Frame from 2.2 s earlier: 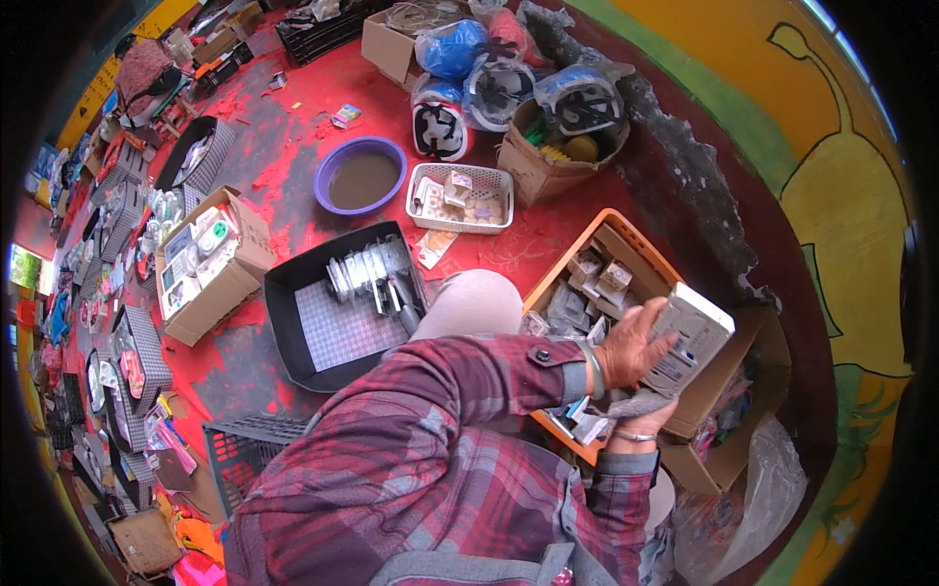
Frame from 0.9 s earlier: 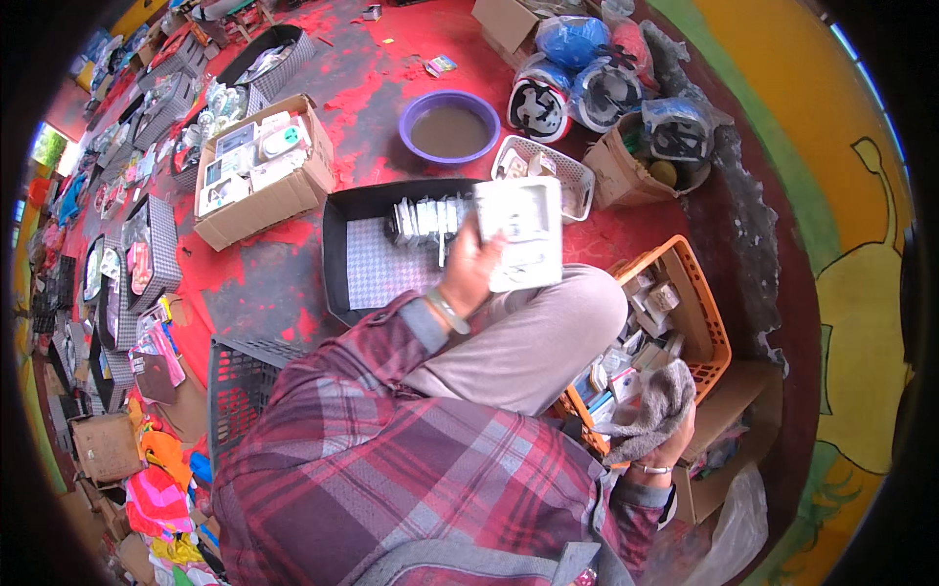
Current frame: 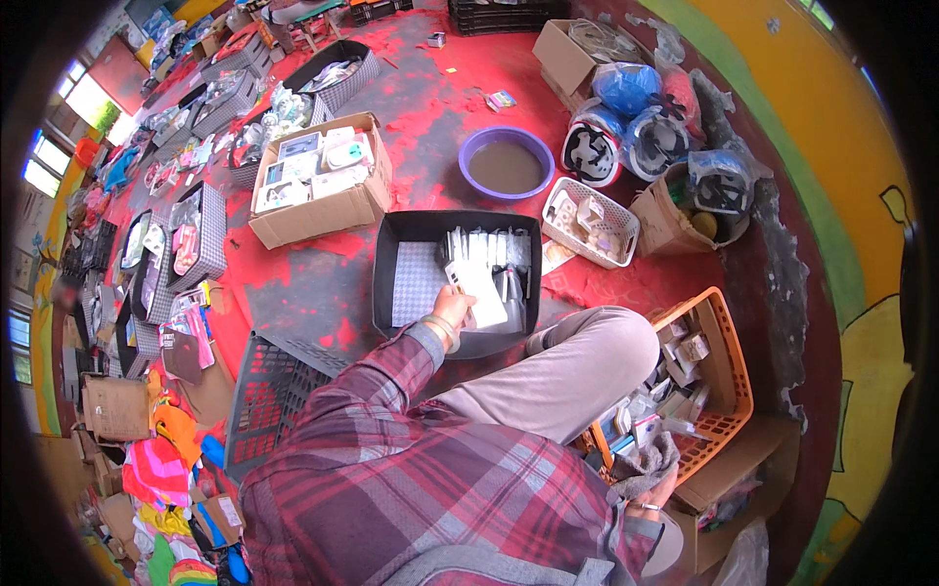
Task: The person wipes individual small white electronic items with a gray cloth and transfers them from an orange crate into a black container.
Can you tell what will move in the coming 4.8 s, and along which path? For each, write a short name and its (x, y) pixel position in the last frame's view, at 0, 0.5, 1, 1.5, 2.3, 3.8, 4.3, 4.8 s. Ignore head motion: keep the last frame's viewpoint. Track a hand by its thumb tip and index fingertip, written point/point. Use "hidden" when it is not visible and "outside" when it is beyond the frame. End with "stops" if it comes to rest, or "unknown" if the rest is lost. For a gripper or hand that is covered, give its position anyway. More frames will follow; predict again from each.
white router with yellow ports: (477, 293) (471, 313) (486, 313) (497, 298) (446, 267) (431, 253) (400, 253) (397, 256)
gray cloth: (648, 461) (642, 464) (638, 466) (635, 469) (631, 472) (636, 466) stops
left hand: (476, 299)/(475, 284) (466, 321)/(459, 307) (483, 323)/(475, 311) (498, 319)/(486, 310) (445, 275)/(441, 272) (441, 284)/(420, 267) (391, 268)/(387, 264) (392, 275)/(385, 277)

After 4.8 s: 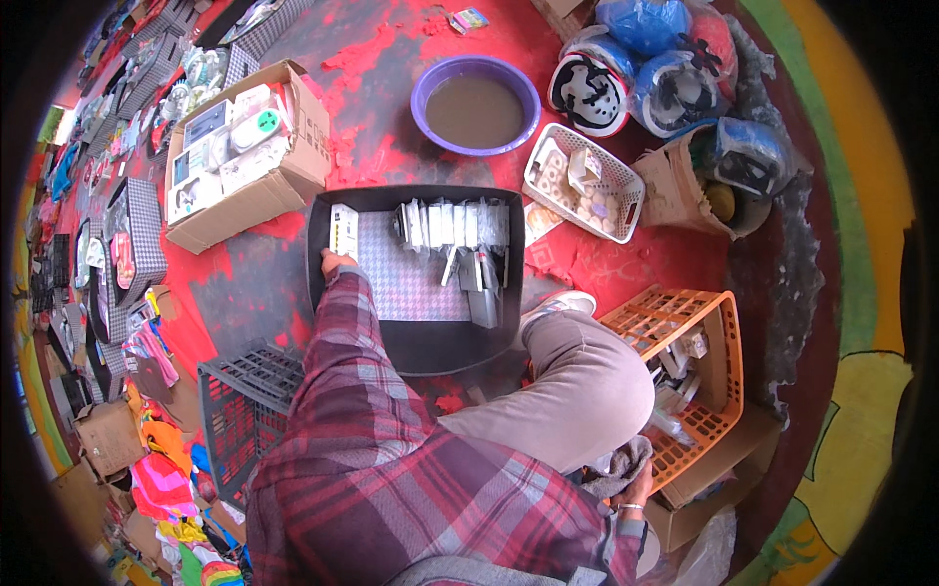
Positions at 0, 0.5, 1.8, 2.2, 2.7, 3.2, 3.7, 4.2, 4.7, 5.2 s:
white router with yellow ports: (343, 234) (345, 221) (399, 269) stops
gray cloth: (618, 467) (618, 467) (687, 527) (680, 540) (668, 535) (683, 508) (695, 512) (703, 499) (691, 477) (703, 490)
white square electronic device: hidden hidden hidden hidden hidden hidden (757, 421) (721, 462) stops
left hand: (342, 252)/(335, 254) (350, 247)/(326, 243) (694, 354)/(690, 341) (629, 321)/(623, 317) (623, 293)/(624, 295) (653, 371)/(654, 379) (751, 418)/(758, 405) (719, 461)/(721, 450) (703, 474)/(714, 463) (725, 450)/(723, 445)
right hand: (647, 452)/(634, 441) (650, 455)/(637, 444) (702, 504)/(698, 500) (670, 522)/(687, 517) (673, 517)/(679, 508) (700, 499)/(702, 489) (711, 490)/(721, 484) (714, 480)/(728, 471) (731, 462)/(721, 452) (732, 478)/(728, 468)

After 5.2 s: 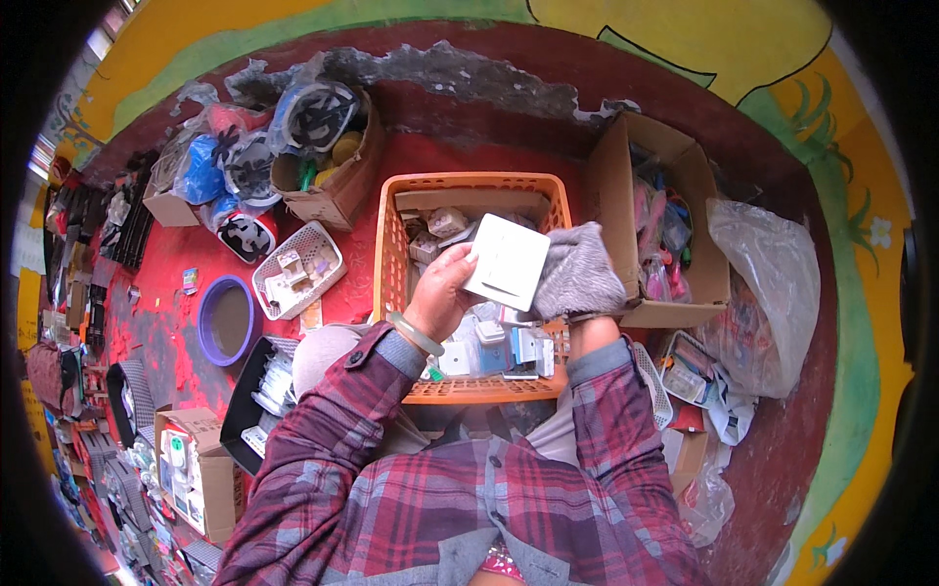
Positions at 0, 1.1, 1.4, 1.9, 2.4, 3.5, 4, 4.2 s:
gray cloth: (578, 272) (581, 268) (516, 242) (539, 269) (517, 242) (512, 242) (551, 267) (565, 241)
white square electronic device: (506, 262) (487, 261) (489, 262) (511, 283) (493, 257) (477, 246) (512, 273) (500, 256)
left hand: (472, 254)/(489, 245) (452, 249)/(474, 237) (467, 254)/(484, 241) (488, 275)/(503, 260) (485, 266)/(488, 246) (465, 244)/(478, 231) (493, 270)/(503, 257) (478, 251)/(492, 241)
right hand: (584, 224)/(560, 230) (622, 225)/(598, 230) (553, 265)/(528, 239) (547, 236)/(536, 246) (515, 250)/(530, 220) (527, 251)/(526, 222) (576, 226)/(549, 227) (576, 227)/(564, 215)

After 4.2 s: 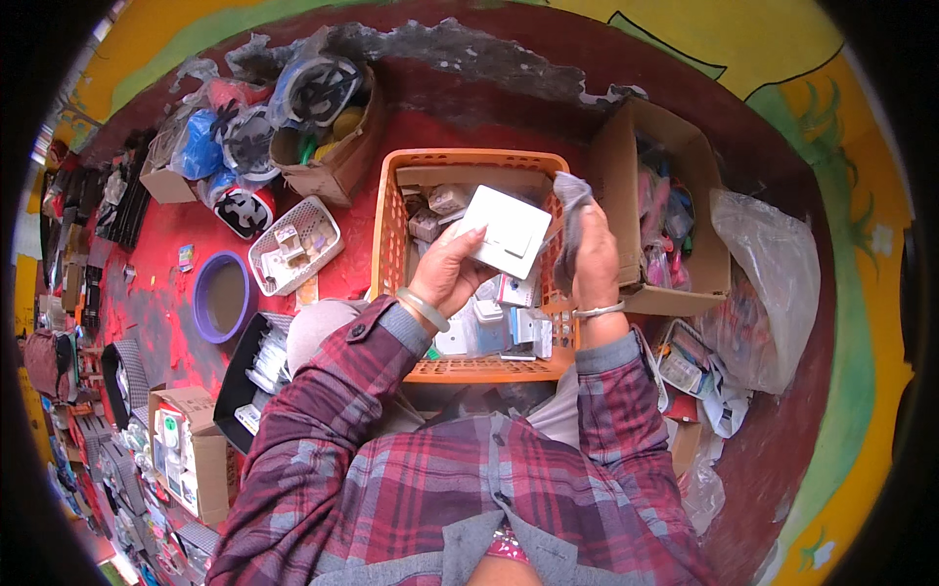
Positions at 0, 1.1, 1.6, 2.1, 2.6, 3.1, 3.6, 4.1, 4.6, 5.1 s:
gray cloth: (569, 220) (587, 243) (587, 249) (563, 259) (549, 254) (518, 269) (531, 266) (541, 200) (481, 223) (582, 225)
white square electronic device: (503, 231) (463, 200) (475, 202) (504, 259) (516, 299) (507, 238) (515, 236) (486, 217) (454, 238) (478, 217)
left hand: (480, 226)/(495, 216) (437, 198)/(454, 186) (449, 206)/(463, 189) (500, 255)/(508, 231) (524, 299)/(526, 266) (493, 243)/(507, 248) (491, 240)/(506, 247) (456, 210)/(483, 200) (439, 211)/(465, 203) (436, 201)/(467, 190)
right hand: (581, 206)/(568, 194) (591, 230)/(567, 227) (596, 220)/(578, 218) (532, 266)/(528, 228) (520, 255)/(519, 240) (501, 250)/(521, 211) (572, 208)/(563, 228) (553, 240)/(534, 207) (513, 259)/(501, 217) (655, 226)/(598, 188)

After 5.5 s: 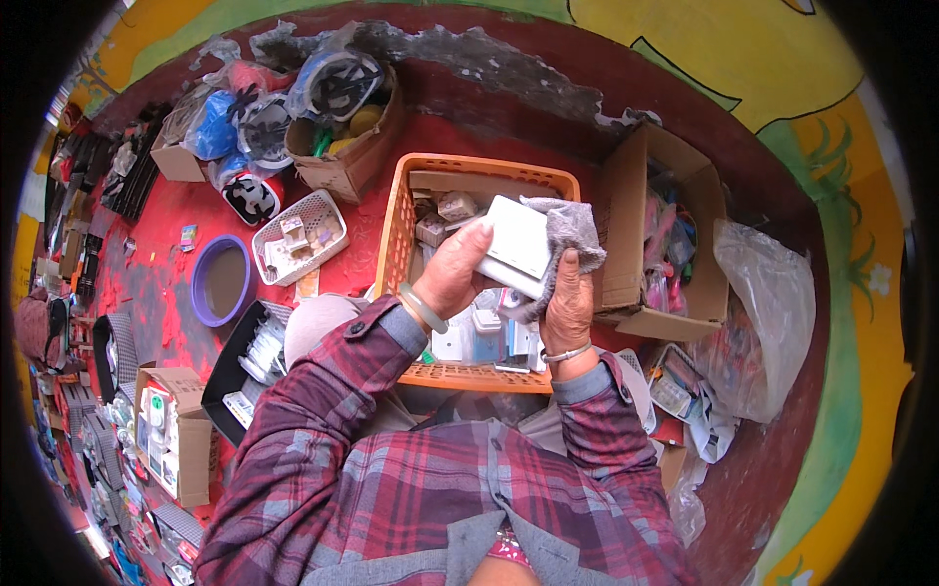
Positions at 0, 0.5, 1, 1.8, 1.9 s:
gray cloth: (566, 243) (563, 270) (536, 262) (533, 293) (534, 293)
white square electronic device: (515, 246) (523, 267) (510, 293) (510, 238) (511, 237)
left hand: (486, 225)/(514, 220) (514, 275)/(525, 243) (524, 290)/(512, 247) (485, 229)/(502, 220) (489, 232)/(502, 220)
right hand: (568, 252)/(561, 224) (574, 247)/(547, 242) (536, 252)/(525, 248) (556, 248)/(537, 239) (561, 245)/(540, 236)

